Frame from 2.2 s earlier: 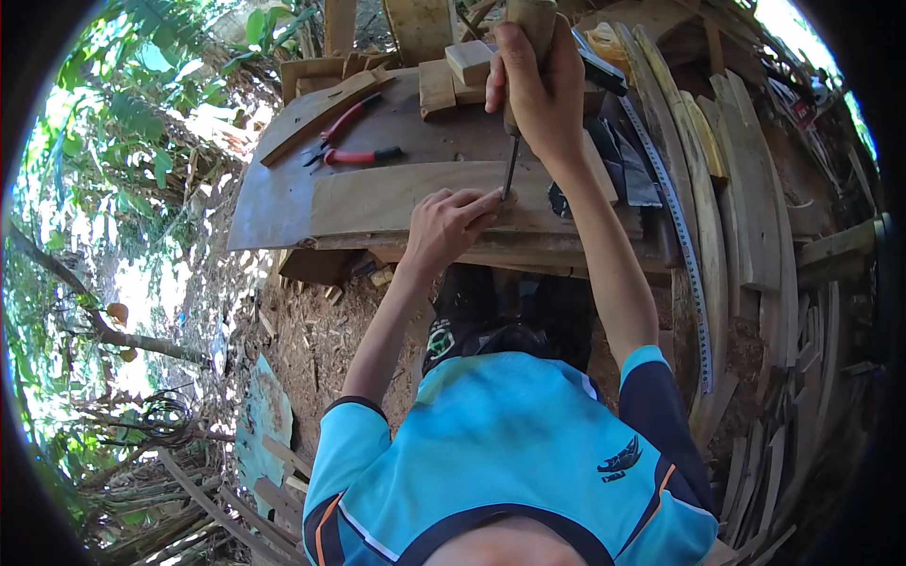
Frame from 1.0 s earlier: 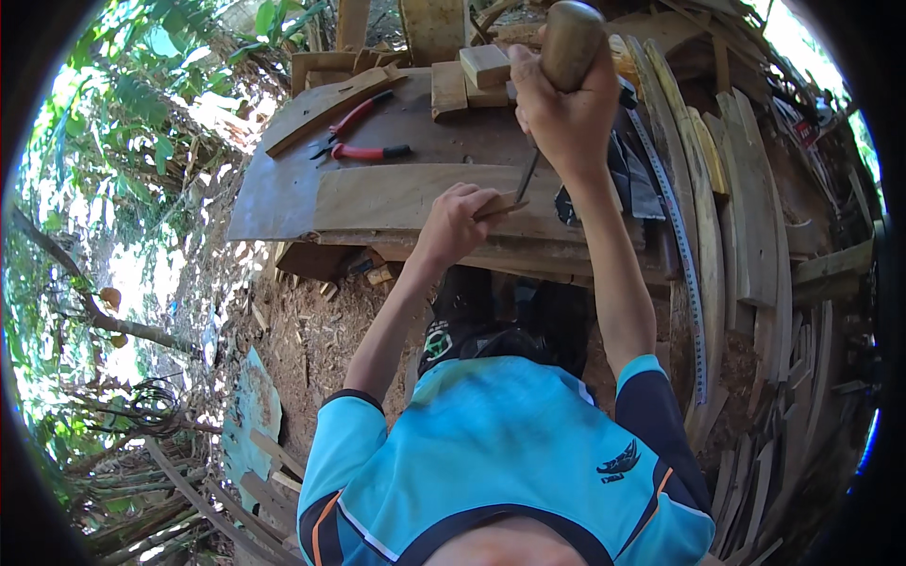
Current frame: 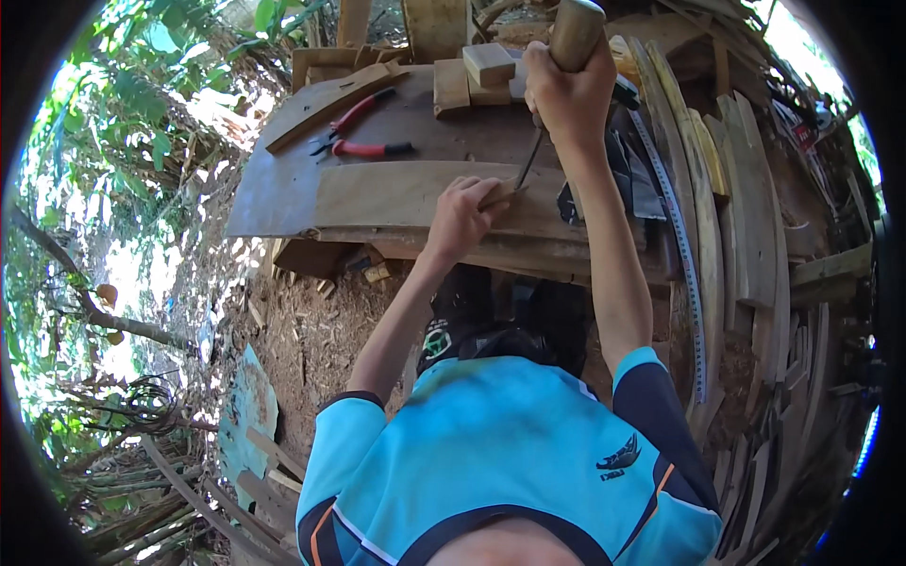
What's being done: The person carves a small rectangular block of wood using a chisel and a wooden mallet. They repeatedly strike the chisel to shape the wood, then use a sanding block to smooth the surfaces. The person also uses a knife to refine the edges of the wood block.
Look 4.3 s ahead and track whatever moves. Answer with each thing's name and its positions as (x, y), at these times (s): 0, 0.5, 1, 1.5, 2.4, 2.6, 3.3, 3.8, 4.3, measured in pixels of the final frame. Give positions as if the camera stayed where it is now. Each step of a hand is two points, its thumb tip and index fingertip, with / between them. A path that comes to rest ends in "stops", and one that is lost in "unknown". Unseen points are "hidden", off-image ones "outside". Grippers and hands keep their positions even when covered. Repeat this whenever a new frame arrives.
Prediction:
wooden-handled chisel: (561, 74) (546, 99) (608, 113) (540, 74) (516, 60) (500, 57) (505, 84) (505, 78) (507, 73)
small notched wood piece: (497, 197) (491, 188) (484, 178) (474, 184) (479, 186) (485, 182) (495, 180) stops
rectangular wooden mallet block: (614, 184) (614, 184) (614, 184) (614, 184) (614, 184) (614, 184) (585, 173) (597, 131) (658, 133)
dark grey cloth: (631, 181) (631, 181) (631, 181) (631, 181) (631, 181) (631, 181) (631, 181) (631, 187) (572, 192)
left hand: (503, 205)/(496, 182) (528, 212)/(520, 162) (465, 205)/(477, 176) (476, 191)/(477, 164) (479, 193)/(484, 170) (480, 186)/(483, 159) (498, 156)/(510, 154) (497, 156)/(510, 154) (504, 153)/(515, 149)
right hand: (545, 16)/(562, 27) (514, 79)/(532, 75) (587, 70)/(613, 70) (508, 30)/(543, 46) (478, 28)/(503, 20) (461, 32)/(488, 26) (576, 165)/(607, 132) (599, 156)/(604, 105) (654, 150)/(666, 123)

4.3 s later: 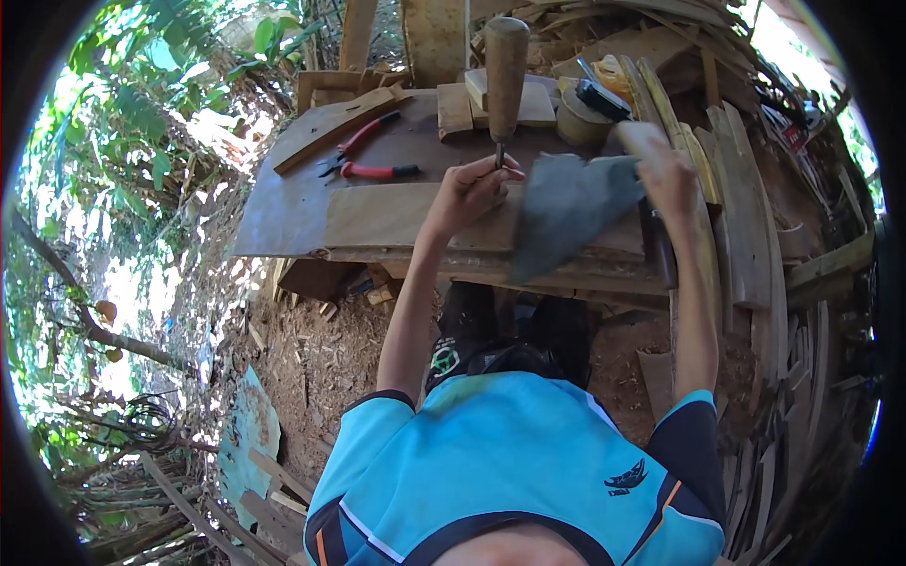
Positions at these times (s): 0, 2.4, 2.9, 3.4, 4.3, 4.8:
wooden-handled chisel: (504, 96) (507, 110) (510, 116) (500, 128) (515, 124) (619, 218)
small notched wood piece: (498, 198) (498, 198) (498, 198) (490, 204) (476, 214) (496, 220)
rectangular wooden mallet block: (647, 146) (616, 56) (660, 49) (690, 46) (587, 173) (587, 173)
dark grey cloth: (569, 207) (639, 183) stops
left hand: (504, 172)/(513, 169) (508, 182)/(512, 176) (507, 186)/(512, 178) (504, 191)/(505, 188) (481, 204)/(487, 189) (478, 229)/(480, 207)
right hand: (643, 162)/(655, 135) outside unknown

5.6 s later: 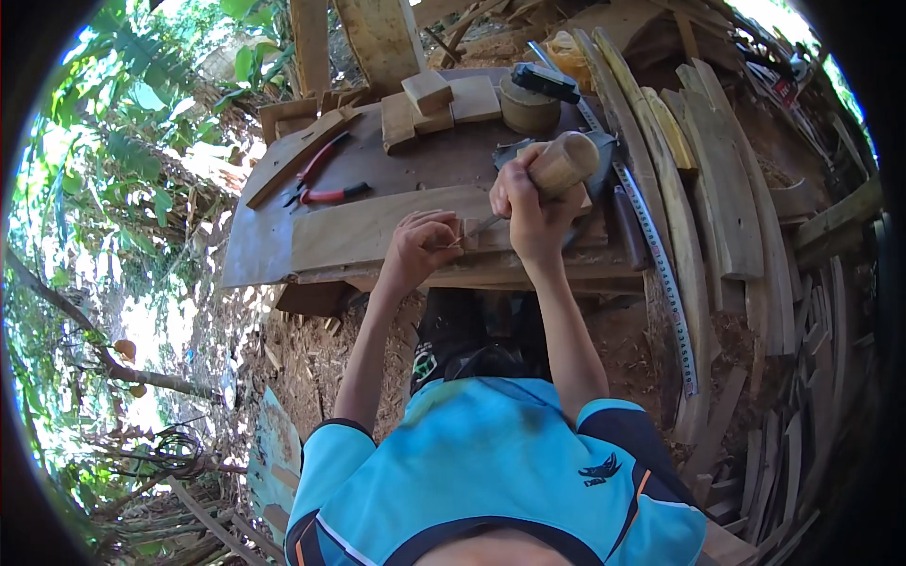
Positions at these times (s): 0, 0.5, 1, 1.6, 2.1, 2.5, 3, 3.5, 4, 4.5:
wooden-handled chisel: (541, 181) (530, 171) (541, 169) (546, 180) (563, 193) (516, 193) (499, 212) (491, 195) (497, 140) (463, 123)
left hand: (457, 251)/(449, 237) (451, 225)/(450, 220) (468, 237)/(458, 235) (451, 245)/(429, 198) (457, 252)/(443, 226) (456, 252)/(448, 226) (459, 253)/(452, 226) (459, 251)/(453, 228) (457, 240)/(454, 214) (453, 239)/(450, 213)
right hand: (513, 164)/(521, 166) (498, 154)/(504, 161) (517, 145)/(521, 158) (531, 153)/(533, 156) (559, 145)/(593, 141) (489, 162)/(521, 139) (477, 190)/(519, 153) (463, 167)/(493, 140) (457, 118)/(493, 100) (416, 106)/(450, 88)

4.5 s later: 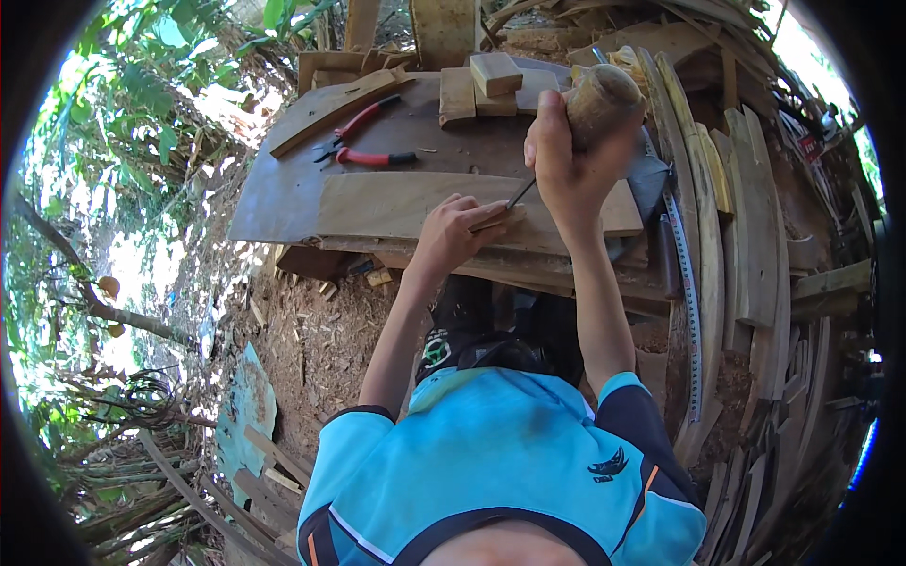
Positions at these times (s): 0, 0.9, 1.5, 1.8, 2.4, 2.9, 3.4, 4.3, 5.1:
wooden-handled chisel: (580, 127) (579, 123) (567, 123) (541, 114) (583, 177) (620, 209) (581, 295) (562, 105) (547, 116)
small notched wood piece: (498, 219) (498, 223) (497, 221) (501, 222) (498, 226) (512, 218) (499, 221) (532, 206) (540, 203)
rectangular wooden mallet block: (621, 209) (621, 209) (621, 209) (621, 209) (621, 209) (621, 209) (621, 209) (621, 209) (631, 177)
left hand: (499, 231)/(502, 204) (499, 231)/(503, 204) (498, 227)/(493, 207) (499, 230)/(495, 212) (501, 242)/(502, 219) (512, 235)/(511, 211) (494, 245)/(498, 223) (539, 198)/(531, 177) (547, 171)/(552, 170)
right hand: (538, 94)/(574, 87) (538, 90)/(571, 81) (522, 91)/(560, 86) (496, 93)/(531, 78) (538, 143)/(569, 140) (596, 179)/(639, 175) (588, 326)/(618, 326) (514, 86)/(534, 85) (651, 189)/(644, 182)

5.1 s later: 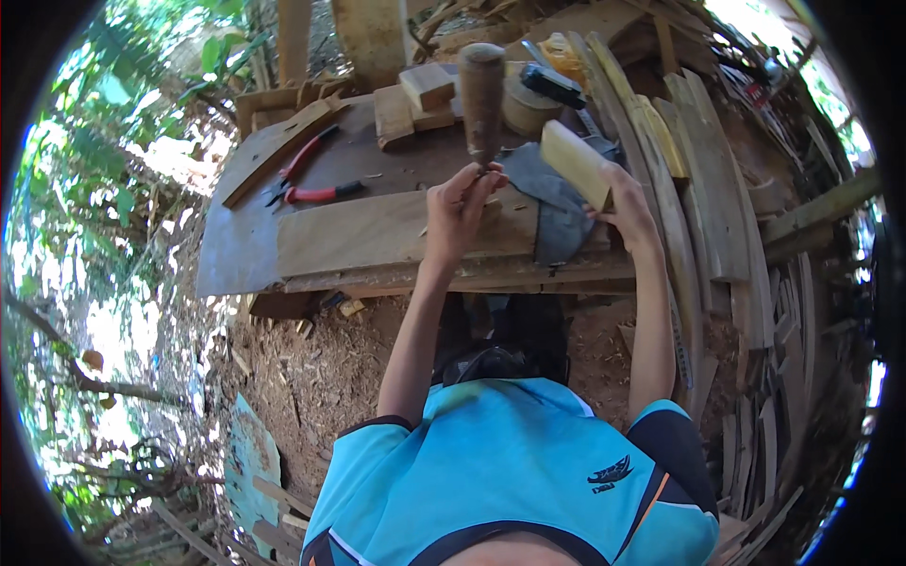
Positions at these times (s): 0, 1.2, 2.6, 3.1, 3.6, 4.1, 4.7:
wooden-handled chisel: (483, 120) (493, 121) (513, 128) (495, 130) (489, 135) (546, 214) (539, 305)
small notched wood piece: (488, 212) (488, 212) (488, 212) (488, 212) (488, 212) (480, 222) (472, 232)
rectangular wooden mallet block: (578, 164) hidden hidden (619, 26) (564, 73) (566, 180) (566, 180)
left hand: (491, 176)/(496, 173) (494, 177)/(499, 179) (508, 183)/(510, 184) (494, 184)/(499, 181) (498, 183)/(503, 180) (504, 220)/(515, 197) (480, 258)/(455, 215)
right hand: (600, 171)/(592, 165) outside outside outside (601, 68)/(591, 26) (556, 222)/(595, 169) (532, 336)/(549, 332)

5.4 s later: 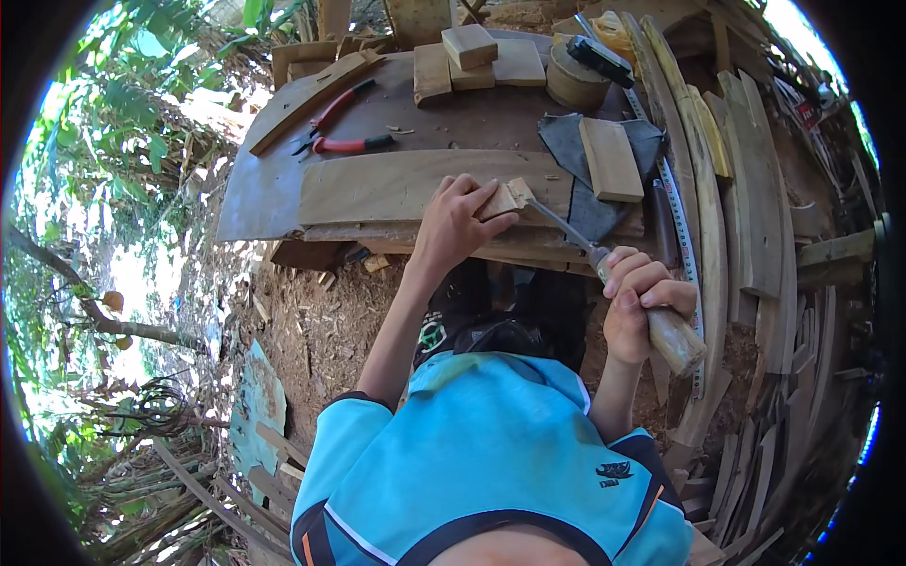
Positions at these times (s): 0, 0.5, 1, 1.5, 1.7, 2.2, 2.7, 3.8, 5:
wooden-handled chisel: (623, 280) (601, 274) (571, 100) (587, 134) (547, 104) (542, 107) (583, 147) (539, 188) (517, 151)
small notched wood piece: (504, 200) (503, 197) (505, 189) (507, 196) (502, 196) (489, 193) (504, 188) (491, 191) (461, 159)
left hand: (511, 220)/(493, 182) (510, 216)/(494, 184) (512, 203)/(494, 184) (508, 208)/(496, 193) (509, 207)/(496, 194) (497, 208)/(487, 192) (504, 205)/(495, 183) (491, 213)/(490, 187) (465, 183)/(448, 139)
right hand: (624, 290)/(650, 296) (584, 267)/(617, 276) (525, 72)/(540, 84) (529, 103)/(555, 100) (496, 98)/(519, 82) (484, 98)/(520, 87) (523, 112)/(545, 106) (560, 201)/(536, 172) (525, 186)/(517, 162)

